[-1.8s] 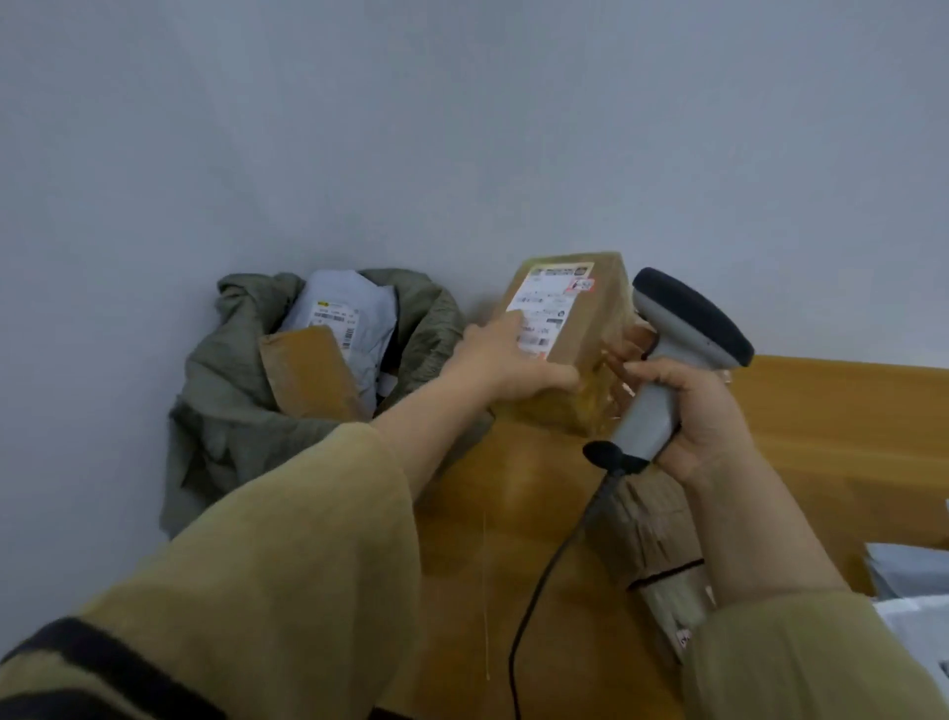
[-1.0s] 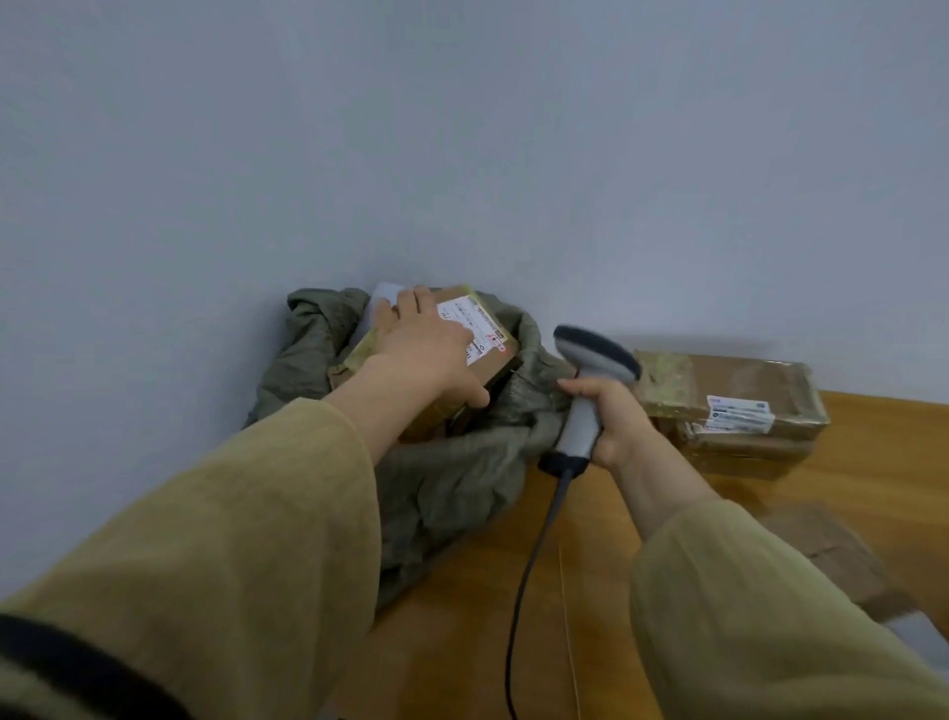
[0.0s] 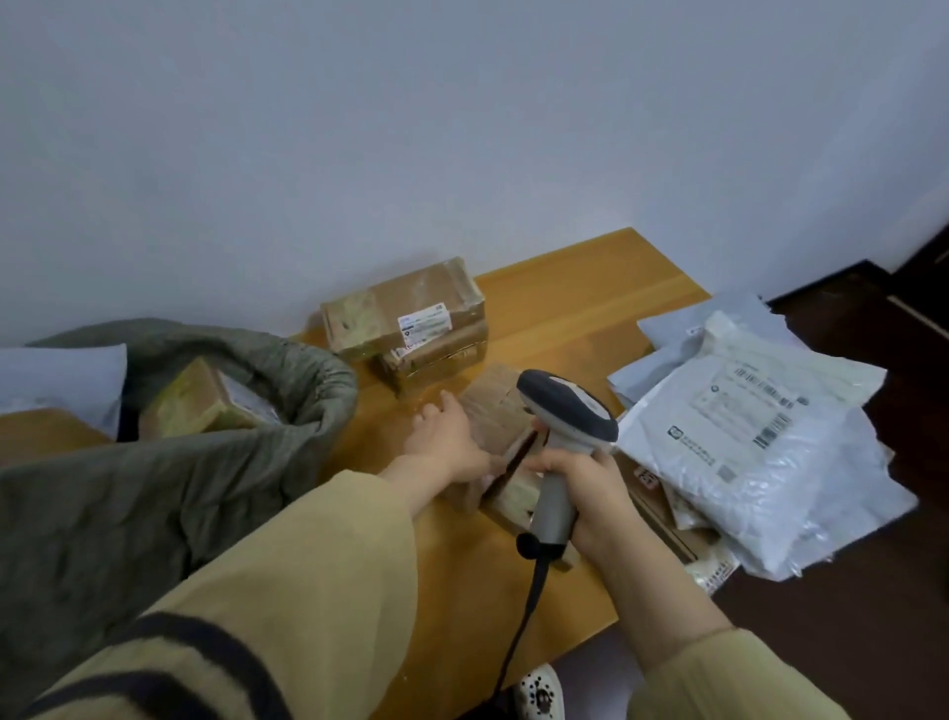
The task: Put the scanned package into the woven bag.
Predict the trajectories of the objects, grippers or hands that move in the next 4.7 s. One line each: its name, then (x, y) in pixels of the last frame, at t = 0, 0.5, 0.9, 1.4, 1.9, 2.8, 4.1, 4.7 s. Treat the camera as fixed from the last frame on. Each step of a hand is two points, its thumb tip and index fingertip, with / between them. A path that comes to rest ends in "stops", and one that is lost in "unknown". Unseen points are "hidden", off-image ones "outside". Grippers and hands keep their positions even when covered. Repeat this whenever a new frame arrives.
gray and black barcode scanner: (562, 454) (360, 359) (345, 367) (486, 287) (497, 290) (335, 400) (233, 474) (226, 381)
plain brown cardboard box: (489, 423) (61, 341) outside outside stops
long flat taped cardboard box: (403, 309) (403, 309) (403, 309) (400, 296) (414, 294) (31, 400) (80, 357) (123, 390)
left hand: (511, 464)/(442, 386) (141, 386)/(93, 284) (50, 406)/(80, 361) (350, 312)/(337, 313) (352, 320)/(336, 323) (115, 355)/(73, 327) (133, 420)/(151, 363) (109, 482)/(147, 394)
right hand: (520, 462)/(541, 438) (318, 380)/(322, 350) (304, 384)/(318, 364) (450, 288)/(468, 295) (471, 280)/(490, 285) (288, 416)/(304, 421) (215, 516)/(183, 481) (184, 416)/(146, 399)

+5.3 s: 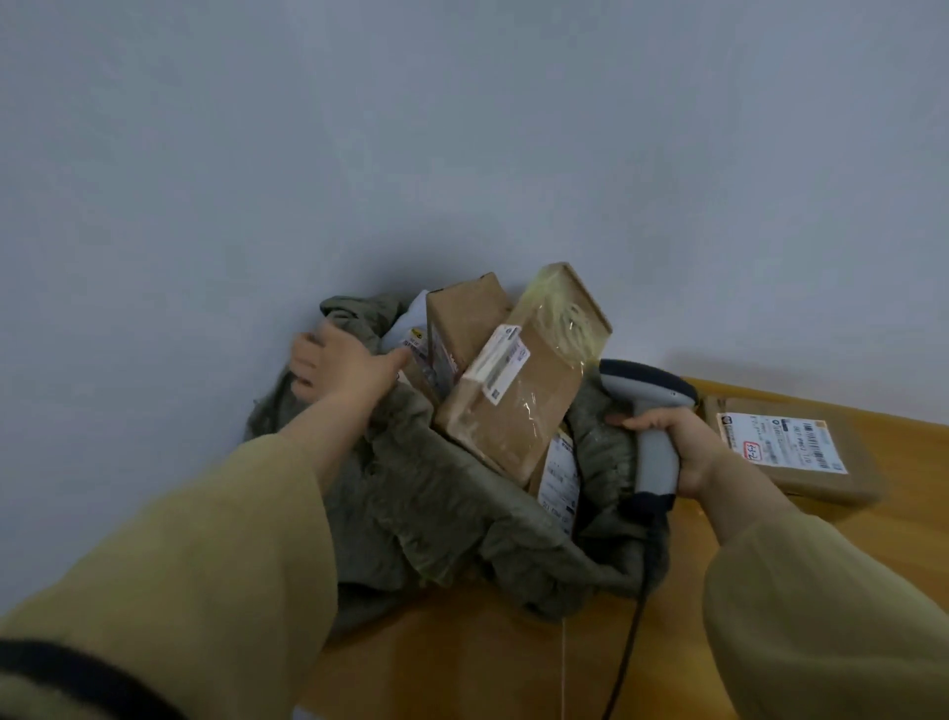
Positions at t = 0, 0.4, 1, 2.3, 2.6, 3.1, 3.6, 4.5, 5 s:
gray and black barcode scanner: (652, 429) (670, 315) (569, 26) (691, 307) (853, 401) (888, 465) outside outside hidden
green woven bag: (445, 490) (427, 463) (372, 338) (431, 410) (414, 387) stops
small cardboard box with red-stamped label: (790, 450) (790, 450) (790, 450) (790, 450) (790, 450) (790, 443) (931, 367) hidden hidden
left hand: (410, 343)/(325, 331) (301, 339)/(314, 345) (89, 38)/(125, 43) (414, 536)/(498, 417) (611, 460)/(698, 311) (734, 434)/(707, 438) (868, 380)/(818, 343) (757, 382)/(712, 274) outside
right hand: (620, 430)/(601, 426) (631, 316)/(623, 299) (487, 54)/outside (636, 310)/(628, 308) (802, 396)/(791, 390) (843, 461)/(842, 460) outside outside unknown

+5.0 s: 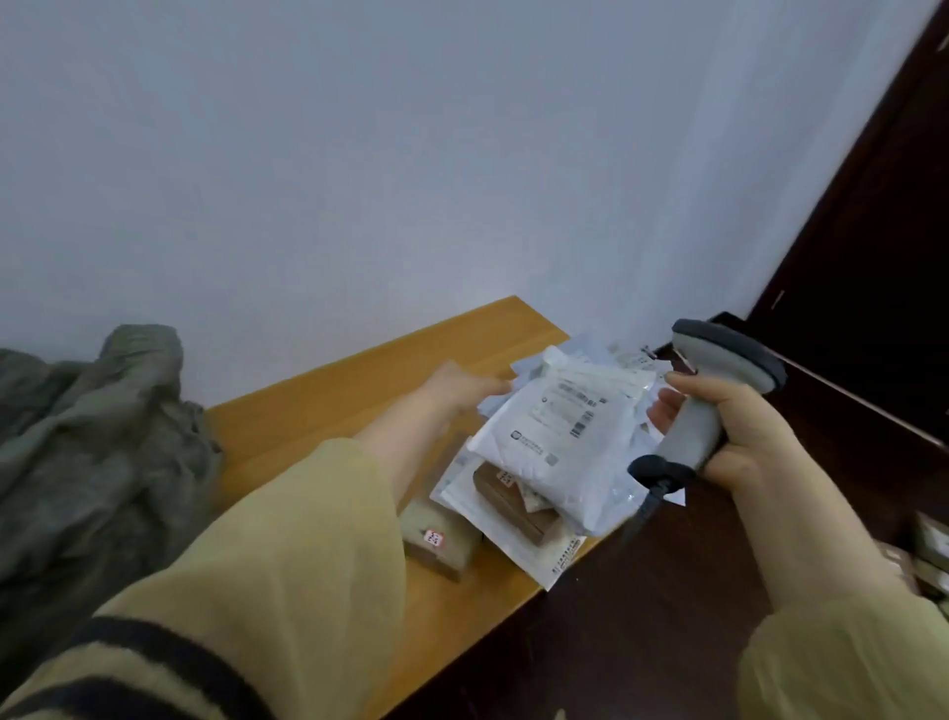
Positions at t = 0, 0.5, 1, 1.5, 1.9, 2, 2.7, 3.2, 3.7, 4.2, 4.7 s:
gray and black barcode scanner: (707, 398) (670, 438) (680, 426) (513, 315) (129, 270) (104, 299) (500, 371) (652, 483) (609, 484) (549, 382) (168, 252)
bunch of white padded mailers: (566, 430) (575, 426) (580, 405) (345, 336) outside outside outside stops
flat brown box with white envelope: (515, 505) (515, 505) (515, 505) (515, 505) (515, 505) (515, 505) (515, 505) (556, 459) (550, 462) (485, 353) outside
left hand: (513, 385)/(453, 370) (566, 420)/(502, 391) (559, 396)/(531, 386) (326, 314)/(325, 310) outside outside (321, 357)/(266, 328) (539, 439)/(485, 423) (534, 463)/(486, 468) (450, 369)/(445, 376) outside
right hand: (659, 385)/(664, 383) (632, 437)/(642, 423) (636, 423)/(659, 406) (459, 325)/(484, 290) (32, 294)/(70, 248) (11, 327)/(47, 285) (452, 366)/(462, 359) (612, 478)/(614, 469) (575, 482)/(578, 469) (502, 393)/(531, 361) (88, 269)/(117, 240)

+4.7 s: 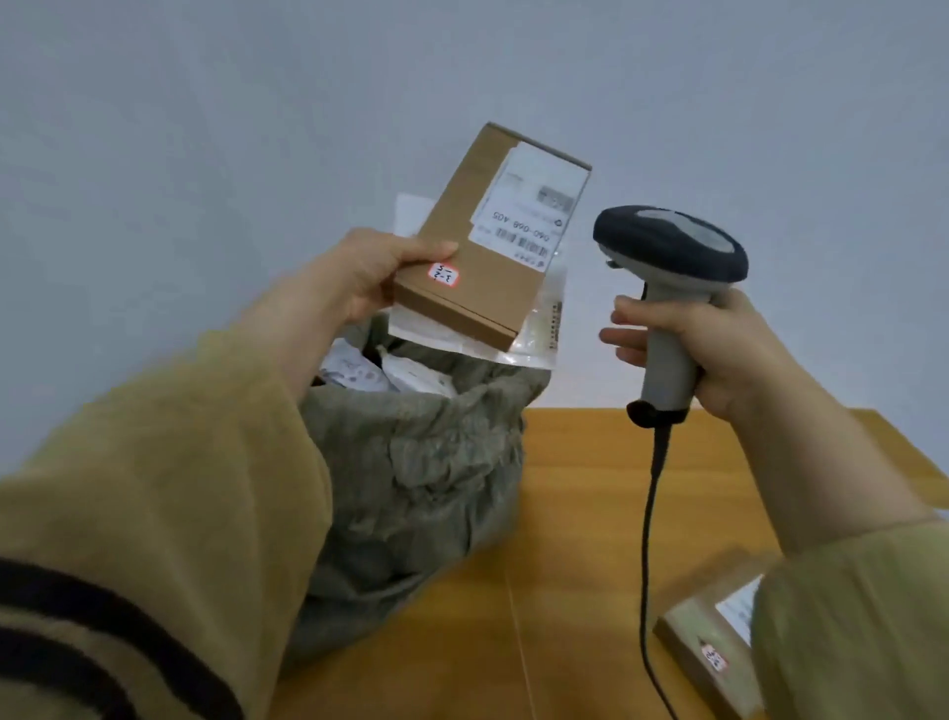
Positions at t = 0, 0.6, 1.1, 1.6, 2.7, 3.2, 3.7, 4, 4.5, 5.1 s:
gray and black barcode scanner: (670, 304) (541, 353) (532, 331) (450, 140) (484, 165) (510, 233) (594, 287) (751, 395) outside outside
green woven bag: (400, 482) (377, 458) (380, 457) (359, 418) (348, 403) (365, 445) (396, 463) stops
flat brown box with white envelope: (494, 238) (387, 387) stops
left hand: (460, 255)/(446, 258) (314, 335)/(315, 337) (263, 384)/(234, 392) (224, 344)/(207, 371) (71, 174)/(76, 215) (130, 316)/(84, 330) (409, 302)/(391, 259) (593, 374)/(576, 315) (900, 674)/(821, 588) outside/(835, 676)
right hand: (612, 305)/(628, 285) (505, 347)/(527, 351) (500, 338)/(502, 351) (429, 185)/(416, 156) (429, 177)/(459, 162) (472, 253)/(486, 237) (551, 296)/(565, 285) (695, 390)/(699, 388) outside outside

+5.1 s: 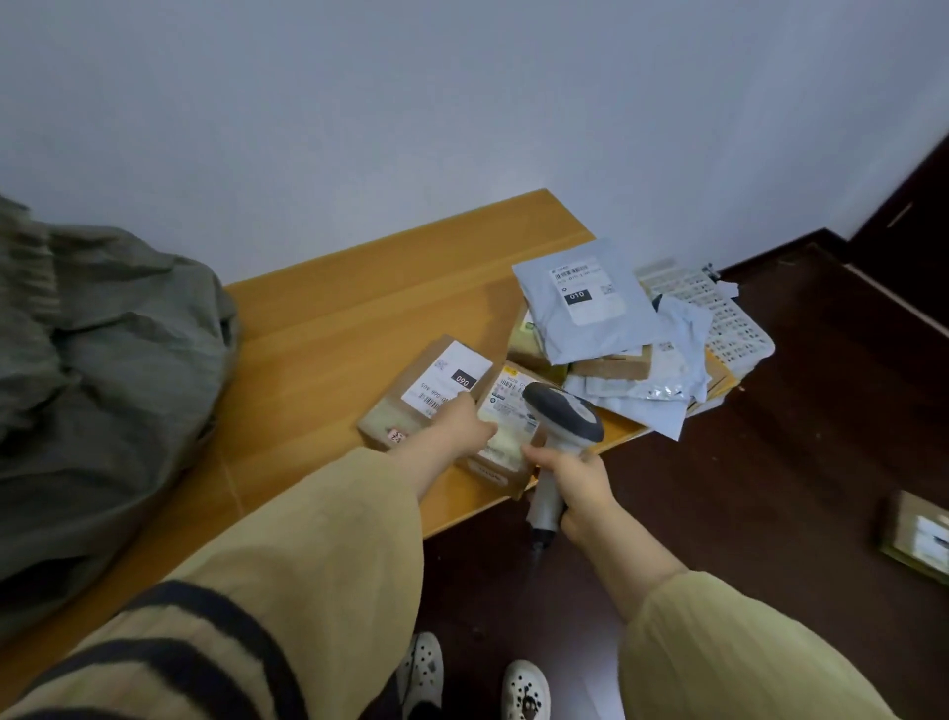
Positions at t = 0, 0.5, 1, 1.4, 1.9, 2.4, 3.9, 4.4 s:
gray and black barcode scanner: (556, 450) (460, 321) outside (233, 241) (478, 368) (441, 262) (442, 232) (713, 267)
cardboard box with yellow and white label: (507, 426) (404, 265) outside outside stops
small flat box with black and white label: (427, 395) (427, 395) (427, 395) (427, 395) (433, 397) (369, 284) outside hidden
gray mailer with 010 label: (587, 300) (587, 300) (587, 300) (587, 300) (587, 300) (587, 300) (587, 300) (612, 271)
left hand: (494, 421)/(469, 409) (357, 267)/(343, 247) outside outside (447, 455)/(383, 375) (387, 369)/(300, 285) (355, 234)/(314, 195) (559, 284)/(512, 294)
right hand: (522, 449)/(537, 442) (394, 331)/(434, 293) outside (180, 255)/(202, 235) (446, 377)/(460, 363) (405, 268)/(422, 257) (398, 228)/(409, 229) (674, 264)/(685, 256)

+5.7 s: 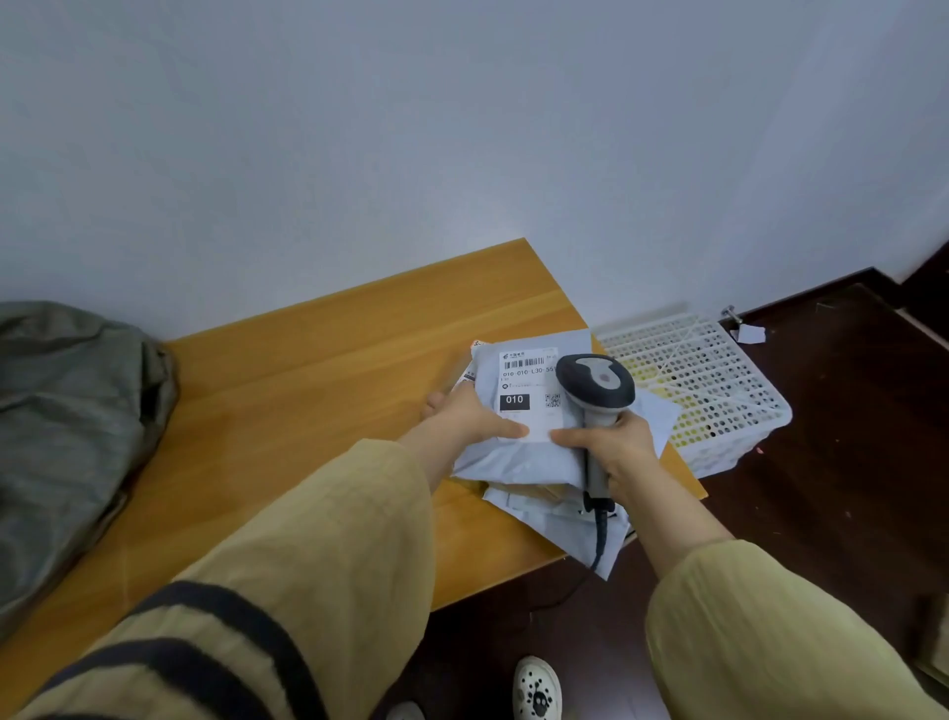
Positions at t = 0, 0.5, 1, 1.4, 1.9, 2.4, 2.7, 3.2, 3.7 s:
gray and black barcode scanner: (596, 419) (571, 417) (556, 416) (549, 434) (477, 310) outside outside outside outside
green woven bag: (67, 430) (67, 430) (67, 430) (67, 430) (67, 430) (67, 430) (67, 430) (67, 430) outside
gray mailer with 010 label: (526, 408) (502, 409) (473, 405) (472, 421) (349, 298) hidden outside outside outside
left hand: (531, 428)/(484, 394) (518, 418)/(473, 409) (477, 415)/(448, 394) (481, 442)/(481, 417) (376, 337)/(382, 308) outside outside outside outside
right hand: (546, 436)/(571, 415) (520, 438)/(545, 418) (516, 426)/(539, 410) (505, 439)/(510, 428) (420, 333)/(440, 297) outside outside outside outside

